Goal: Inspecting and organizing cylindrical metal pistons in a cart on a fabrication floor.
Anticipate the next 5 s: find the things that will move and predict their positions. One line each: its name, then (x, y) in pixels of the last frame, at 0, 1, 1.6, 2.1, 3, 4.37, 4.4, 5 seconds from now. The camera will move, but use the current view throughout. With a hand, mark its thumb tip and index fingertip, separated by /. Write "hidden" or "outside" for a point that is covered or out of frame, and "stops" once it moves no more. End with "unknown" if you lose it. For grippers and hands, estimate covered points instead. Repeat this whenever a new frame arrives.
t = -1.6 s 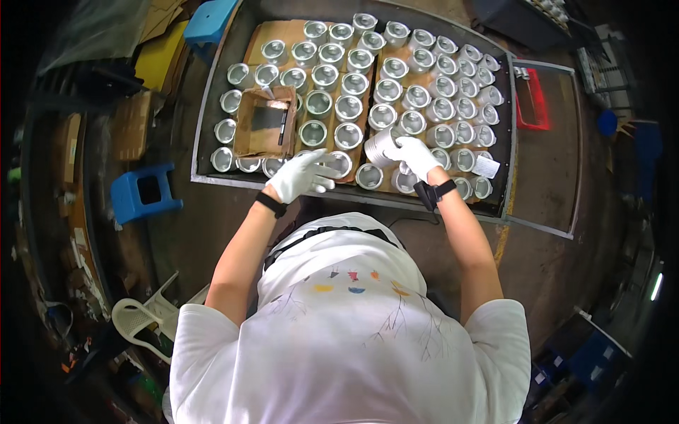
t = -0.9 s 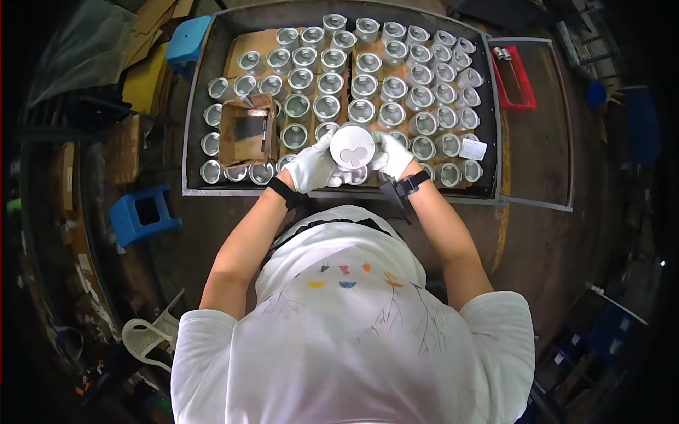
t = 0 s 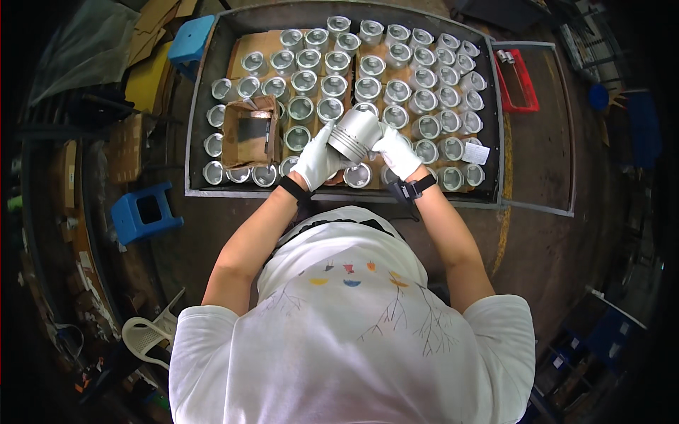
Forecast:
silver metal piston: (355, 135) (344, 145) (341, 153) (367, 146) stops
silver metal piston: (365, 110) (365, 110) (365, 110) (365, 110) (365, 115) (361, 138) (362, 137) (345, 134)
left hand: (333, 123)/(353, 124) (328, 124)/(349, 129) (333, 131)/(354, 139) (297, 155)/(320, 164) (258, 183)/(278, 185) (343, 125)/(372, 135) (343, 124)/(371, 133) (327, 114)/(352, 119)
right hand: (371, 144)/(359, 126) (374, 105)/(364, 111) (357, 146)/(355, 135) (372, 136)/(372, 137) (365, 126)/(365, 128) (382, 142)/(373, 135) (382, 142)/(373, 132) (363, 144)/(371, 144)

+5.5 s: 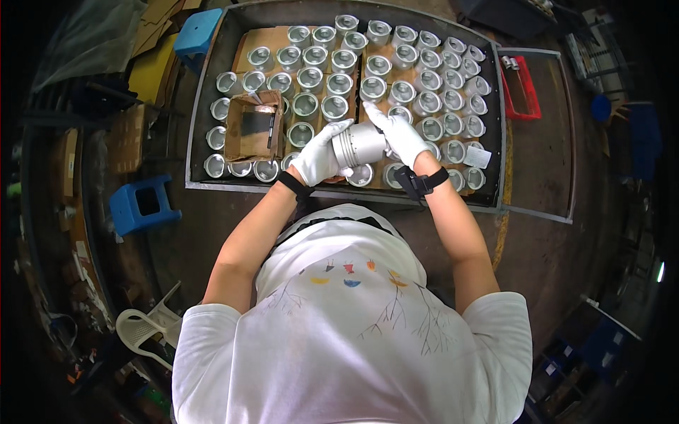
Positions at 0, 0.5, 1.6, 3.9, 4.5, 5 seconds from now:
silver metal piston: (359, 145) (340, 138) (369, 123) hidden hidden hidden
silver metal piston: (372, 89) (372, 89) (372, 89) (369, 137) (359, 130) (357, 138)
left hand: (340, 122)/(359, 127) (330, 122)/(352, 122) (300, 167)/(306, 159) (346, 125)/(373, 128) (342, 113)/(366, 114) (341, 119)/(357, 120)
right hand: (372, 118)/(365, 118) (382, 115)/(386, 140) (373, 113)/(374, 115) (386, 146)/(375, 134) (382, 143)/(376, 137) (367, 103)/(362, 125)

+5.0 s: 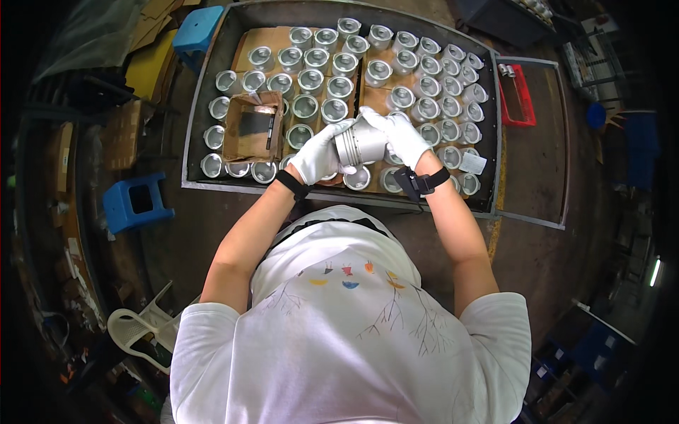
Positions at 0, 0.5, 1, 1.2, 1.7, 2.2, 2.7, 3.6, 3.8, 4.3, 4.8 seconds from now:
silver metal piston: (360, 143) (311, 127) (320, 147) (335, 142) (377, 94) (369, 105) (371, 99) stops
silver metal piston: (378, 72) (378, 72) (378, 72) (378, 72) (378, 72) (378, 72) (380, 76) (345, 119) (338, 122) (326, 117) (302, 113)
left hand: (345, 124)/(359, 125) (300, 103)/(322, 109) (303, 140)/(325, 119) (319, 144)/(336, 116) (313, 134)/(319, 126) (310, 148)/(315, 142) (302, 147)/(307, 143) (331, 103)/(356, 115) (324, 104)/(349, 119) (311, 104)/(341, 111) (293, 94)/(325, 103)
right hand: (371, 109)/(364, 130) (370, 96)/(363, 122) (333, 161)/(322, 168) (353, 150)/(344, 154) (385, 87)/(385, 90) (375, 100)/(376, 102) (380, 86)/(380, 87) (368, 122)/(363, 122) (363, 125)/(361, 128) (350, 130)/(342, 120) (336, 130)/(342, 125)

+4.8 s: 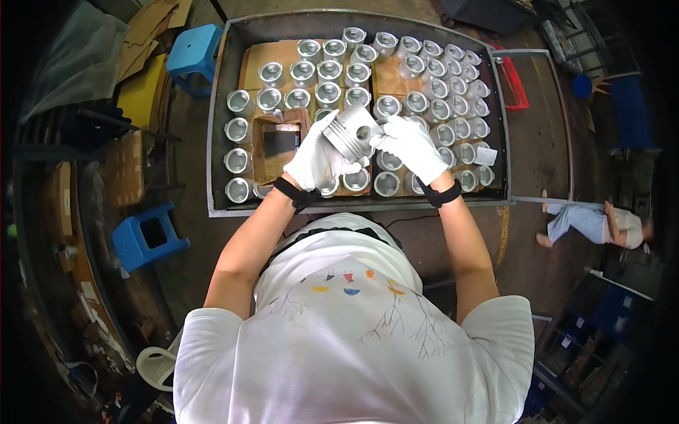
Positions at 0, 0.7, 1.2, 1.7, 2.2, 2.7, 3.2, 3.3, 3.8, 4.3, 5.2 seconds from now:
silver metal piston: (352, 132) (363, 139) (375, 119) (400, 90) (394, 79) stops
silver metal piston: (384, 43) (384, 43) (384, 43) (384, 43) (384, 43) (384, 43) (385, 44) (385, 46) (396, 83) (375, 147) (356, 139)
left hand: (333, 113)/(362, 119) (350, 120)/(373, 128) (359, 107)/(381, 112) (369, 115)/(389, 126) (330, 153)/(348, 154) (329, 156)/(343, 158) (325, 171)/(339, 173) (323, 175)/(336, 175) (333, 142)/(351, 143) (354, 131)/(378, 145) (335, 123)/(359, 126)
right hand: (377, 144)/(380, 139) (391, 98)/(382, 120) (399, 111)/(394, 127) (407, 92)/(405, 95) (389, 76)/(390, 77) (384, 76)/(383, 78) (384, 54)/(384, 52) (386, 53)/(386, 53) (409, 86)/(402, 86) (383, 166)/(375, 155) (372, 149)/(370, 143)

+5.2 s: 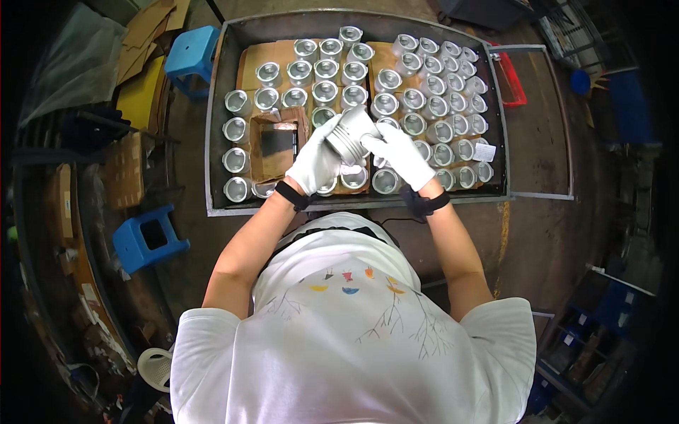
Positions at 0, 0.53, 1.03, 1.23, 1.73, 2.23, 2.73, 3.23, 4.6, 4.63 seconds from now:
silver metal piston: (353, 135) (364, 143) (358, 132) (364, 126) (384, 125) (392, 55) (384, 67) (381, 69) (318, 176) (312, 179)
left hand: (332, 119)/(356, 122) (345, 120)/(359, 120) (358, 127)/(368, 120) (354, 109)/(371, 112) (366, 111)/(382, 111) (358, 129)/(374, 131) (347, 142)/(360, 144) (347, 147)/(360, 149) (329, 158)/(347, 163) (320, 160)/(340, 164)
right hand: (369, 145)/(368, 140) (369, 118)/(369, 128) (410, 96)/(401, 123) (409, 98)/(404, 122) (399, 130)/(392, 132) (401, 58)/(401, 60) (393, 63)/(394, 66) (390, 64)/(390, 65) (386, 180)/(386, 179) (384, 180)/(384, 179)

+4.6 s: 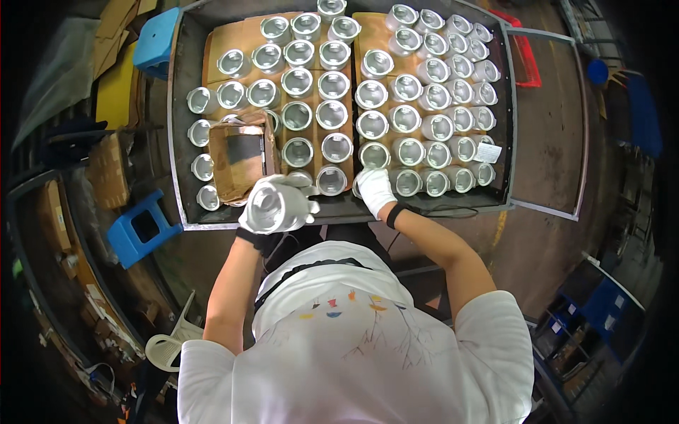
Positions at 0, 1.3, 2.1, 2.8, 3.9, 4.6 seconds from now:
silver metal piston: (375, 156) (375, 156) (373, 156) (399, 318) (298, 325) (295, 311)
silver metal piston: (275, 207) (244, 232) (273, 215) (297, 237) (335, 379) (333, 373)
silver metal piston: (363, 187) (362, 192) (364, 190) (353, 307) (290, 307) (288, 294)
left hand: (284, 181)/(308, 183) (233, 205)/(261, 201) (261, 187)/(284, 177) (311, 210)/(330, 226) (342, 373)/(329, 374) (332, 365)/(319, 364)
right hand: (369, 179)/(369, 177) (361, 182)/(364, 179) (364, 175)/(366, 174) (370, 317)/(372, 308) (290, 317)/(288, 316) (291, 304)/(288, 300)

